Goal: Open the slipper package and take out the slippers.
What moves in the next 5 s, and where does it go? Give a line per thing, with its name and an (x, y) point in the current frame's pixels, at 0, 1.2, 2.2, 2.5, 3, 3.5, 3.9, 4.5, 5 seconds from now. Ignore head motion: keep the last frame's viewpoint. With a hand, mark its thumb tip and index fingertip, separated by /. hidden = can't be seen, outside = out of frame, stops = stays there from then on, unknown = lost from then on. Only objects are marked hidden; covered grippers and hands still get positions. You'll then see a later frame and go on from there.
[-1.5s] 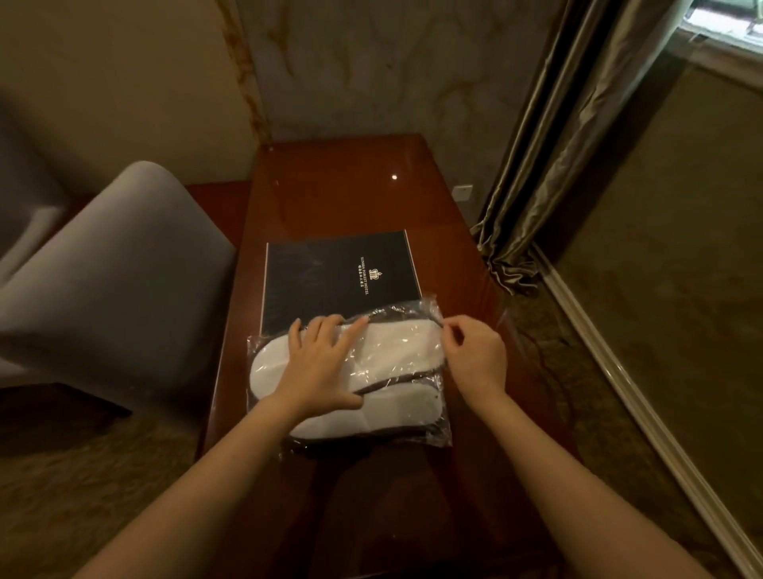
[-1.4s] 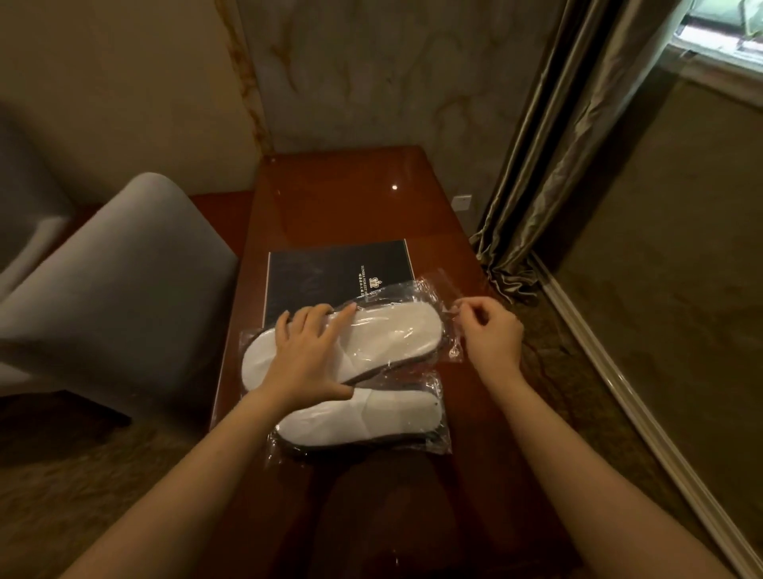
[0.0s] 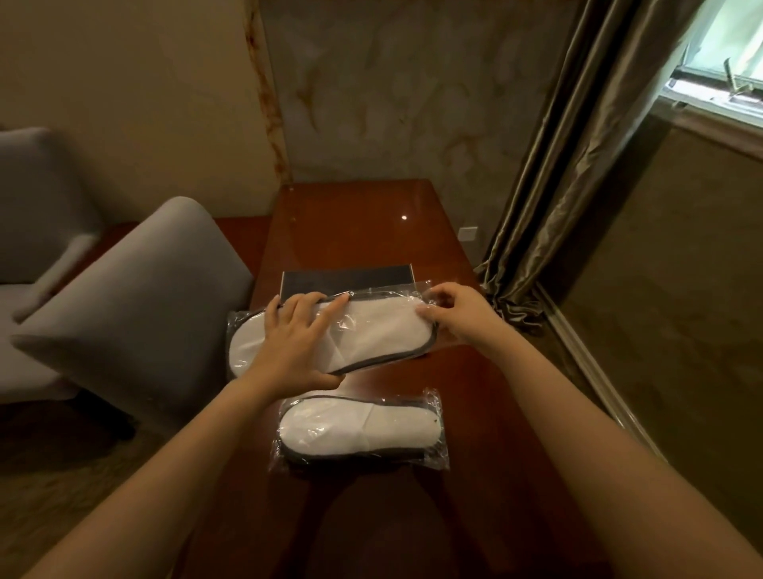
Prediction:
white slipper with grey trim: (334, 335) (419, 314) (408, 279) (394, 298) stops
stacked pair of white slippers: (361, 429) (361, 429) (361, 429) (361, 429) (361, 429) (359, 426) (347, 398) (341, 364) (335, 356)
clear plastic slipper wrapper: (336, 334) (346, 327) (357, 341) (358, 335) (352, 339) stops
clear plastic slipper wrapper: (361, 431) (361, 431) (361, 431) (361, 431) (361, 431) (357, 425) (345, 397) (354, 360) (343, 355)
left hand: (345, 377)/(343, 294) (337, 366)/(346, 296) (368, 369)/(353, 316) (376, 365)/(356, 317) (377, 471)/(390, 389) (384, 454)/(388, 376) (392, 424)/(383, 341) (370, 396)/(363, 315) (363, 389)/(352, 306)
right hand: (414, 305)/(418, 294) (471, 353)/(452, 279) (430, 351)/(452, 302) (410, 368)/(437, 323) (407, 370)/(440, 323) (422, 397)/(432, 391) (433, 364)/(425, 359) (465, 320)/(459, 321) (462, 342)/(456, 346)

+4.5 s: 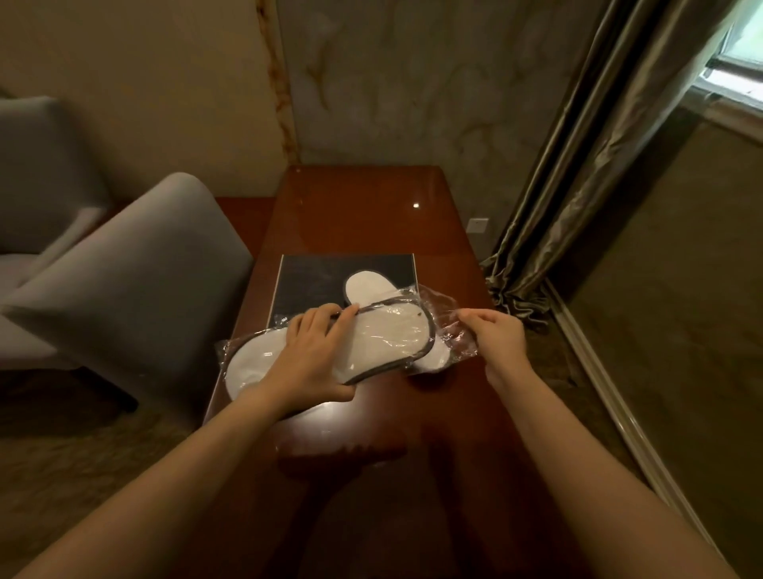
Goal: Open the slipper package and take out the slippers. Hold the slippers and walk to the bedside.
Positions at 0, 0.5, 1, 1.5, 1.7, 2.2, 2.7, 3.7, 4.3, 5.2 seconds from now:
white slipper with grey trim: (379, 290) (379, 290) (379, 290) (379, 290) (379, 290) (379, 290) (379, 290) (416, 290) (424, 270) outside
stacked pair of white slippers: (330, 352) (324, 344) (322, 347) (348, 353) (356, 361) (412, 347) (463, 333) (440, 295) (454, 287) (174, 304)
clear plastic slipper wrapper: (342, 350) (331, 342) (320, 345) (324, 351) (323, 358) (320, 343) (303, 360) (317, 420) stops
left hand: (356, 387)/(353, 304) (348, 380)/(342, 294) (345, 386)/(341, 296) (341, 399)/(355, 305) (347, 402)/(362, 313) (328, 387)/(344, 309) (324, 393)/(336, 324) (396, 327)/(382, 330) (390, 305)/(382, 302) (41, 380)/(8, 376)
right hand: (460, 314)/(454, 316) (455, 337)/(450, 341) (404, 303)/(401, 301) (406, 381)/(393, 303) (408, 402)/(390, 315) (449, 387)/(443, 311) (488, 334)/(504, 339) (456, 308)/(459, 311) (468, 301)/(469, 297) (184, 322)/(185, 310)

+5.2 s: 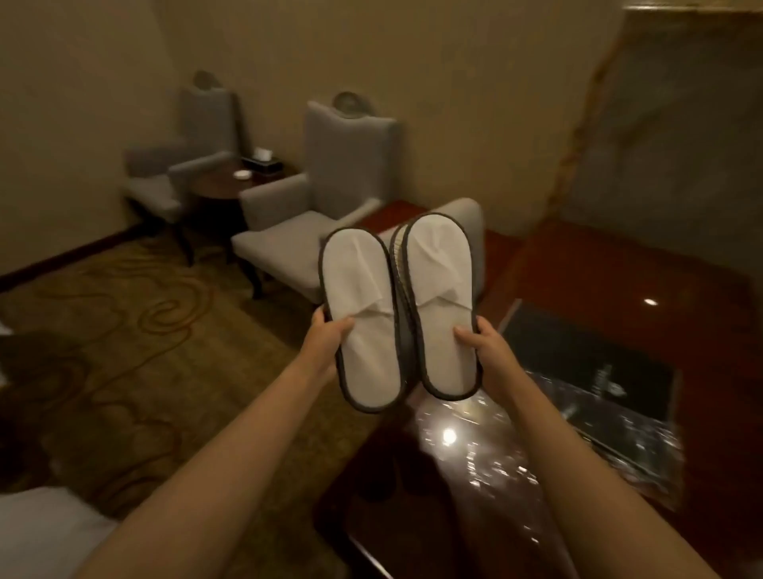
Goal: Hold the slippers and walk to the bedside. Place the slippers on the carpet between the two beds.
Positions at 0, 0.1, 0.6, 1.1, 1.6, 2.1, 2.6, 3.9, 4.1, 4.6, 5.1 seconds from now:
white slipper with grey trim: (362, 320) (289, 324) (54, 348) (14, 319) outside outside (21, 327) (82, 394) (54, 369) outside outside
stacked pair of white slippers: (441, 306) (377, 305) (176, 321) (103, 305) (37, 293) outside (25, 330) (57, 395) (40, 374) outside hidden
left hand: (354, 318)/(335, 304) (291, 324)/(274, 313) (82, 359)/(77, 351) (31, 344)/(25, 346) outside outside (45, 355)/(33, 370) (92, 418)/(78, 433) (66, 397)/(48, 409) outside outside
right hand: (452, 327)/(452, 316) (386, 326)/(389, 314) (176, 328)/(189, 323) (111, 304)/(121, 305) (50, 291)/(56, 294) (9, 289)/(11, 294) (43, 326)/(42, 332) (58, 402)/(46, 407) (49, 384)/(16, 395) outside outside

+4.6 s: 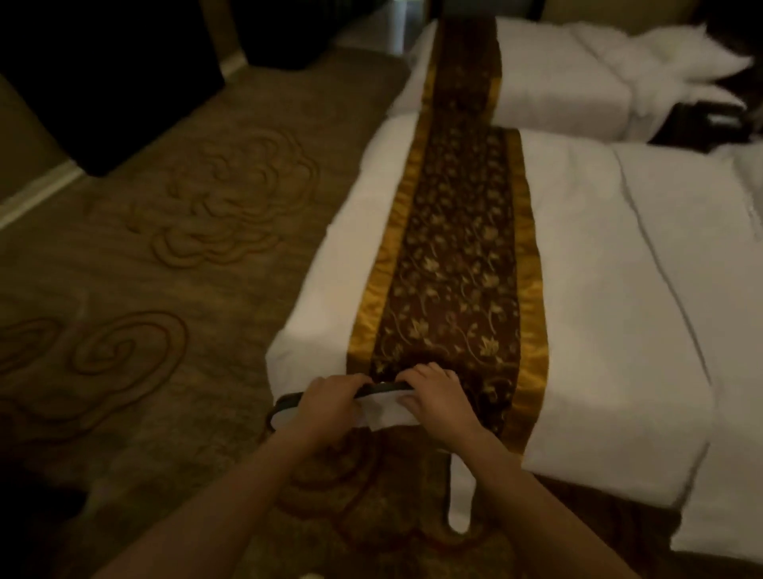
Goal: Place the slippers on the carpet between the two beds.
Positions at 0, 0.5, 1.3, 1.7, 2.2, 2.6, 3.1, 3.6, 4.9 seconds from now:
white slipper with grey trim: (367, 407) (221, 281) (188, 130) (230, 101) (304, 82) (343, 65) (396, 62) (444, 75) (507, 191)
left hand: (362, 396)/(375, 380) (185, 253)/(192, 252) (163, 93)/(170, 97) (213, 68)/(214, 74) (293, 51)/(296, 56) (337, 35)/(339, 39) (394, 32)/(396, 37) (450, 47)/(454, 53) (504, 172)/(504, 173)
right hand: (398, 390)/(394, 374) (227, 239)/(232, 233) (189, 88)/(198, 90) (232, 65)/(237, 69) (307, 51)/(313, 57) (349, 36)/(354, 42) (405, 34)/(407, 39) (459, 44)/(462, 49) (494, 176)/(510, 185)

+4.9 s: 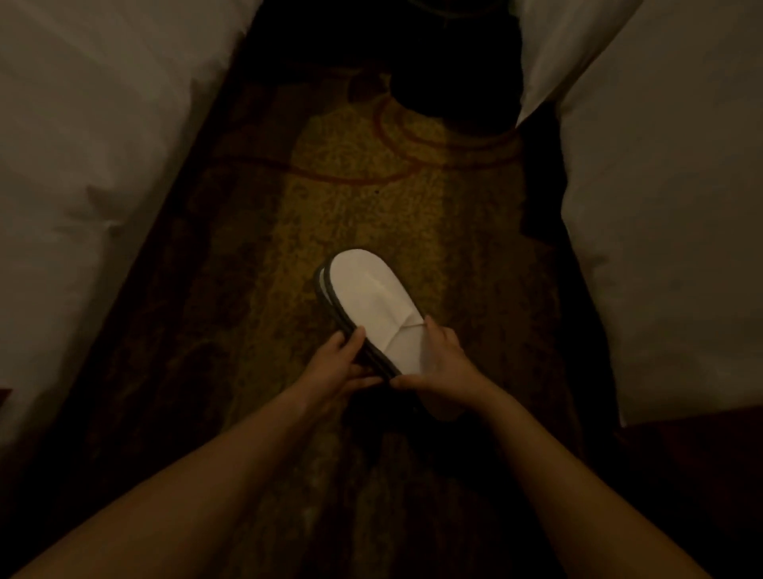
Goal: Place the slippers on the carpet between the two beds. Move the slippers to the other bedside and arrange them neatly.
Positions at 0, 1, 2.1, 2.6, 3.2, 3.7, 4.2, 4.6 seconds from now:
white slipper with grey trim: (387, 320) (426, 303) (427, 305) (427, 305) (427, 305) (429, 303) (436, 298) (436, 298)
white slipper with grey trim: (355, 330) (385, 381) (419, 421) (422, 429) (436, 431) stops
left hand: (365, 327)/(368, 326) (371, 372)/(366, 368) (334, 396)/(339, 373) (333, 402)/(346, 373) (359, 323)/(359, 284) (368, 313)/(365, 291) (481, 306)/(446, 319) unknown
right hand: (389, 380)/(429, 311) (439, 343)/(452, 278) (480, 404)/(492, 391) (503, 402)/(500, 401) (509, 329)/(513, 311) (488, 329)/(489, 317) (749, 397)/(687, 386) unknown

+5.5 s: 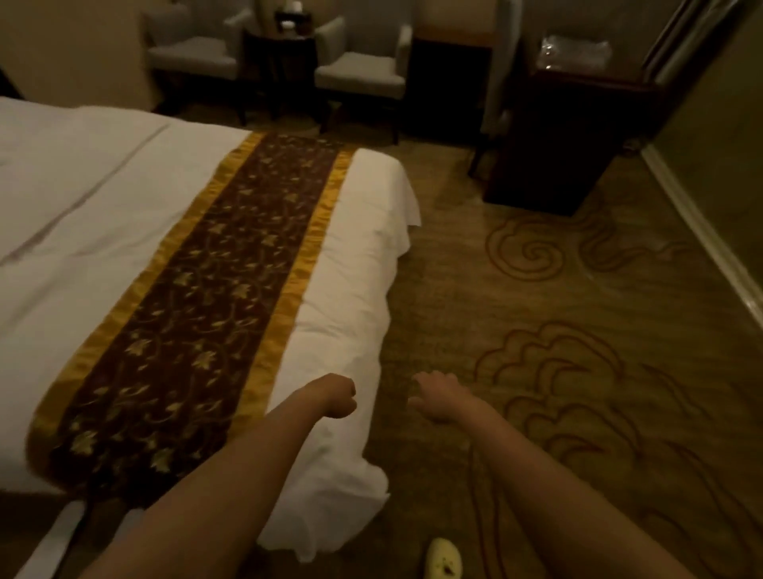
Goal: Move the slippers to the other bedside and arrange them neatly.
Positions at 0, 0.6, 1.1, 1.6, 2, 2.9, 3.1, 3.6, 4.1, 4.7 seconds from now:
left hand: (355, 397)/(351, 388) (494, 300)/(485, 296) (502, 206)/(495, 212) (504, 145)/(498, 151) (483, 124)/(476, 130) (435, 78)/(429, 86) (419, 77)/(412, 85) (362, 73)/(358, 82) (323, 83)/(321, 92) (310, 158)/(311, 167)
right hand: (408, 397)/(417, 380) (531, 304)/(530, 296) (539, 211)/(538, 213) (530, 146)/(527, 150) (506, 119)/(501, 122) (442, 72)/(437, 77) (423, 71)/(417, 75) (361, 64)/(353, 68) (316, 74)/(310, 81) (301, 159)/(298, 165)

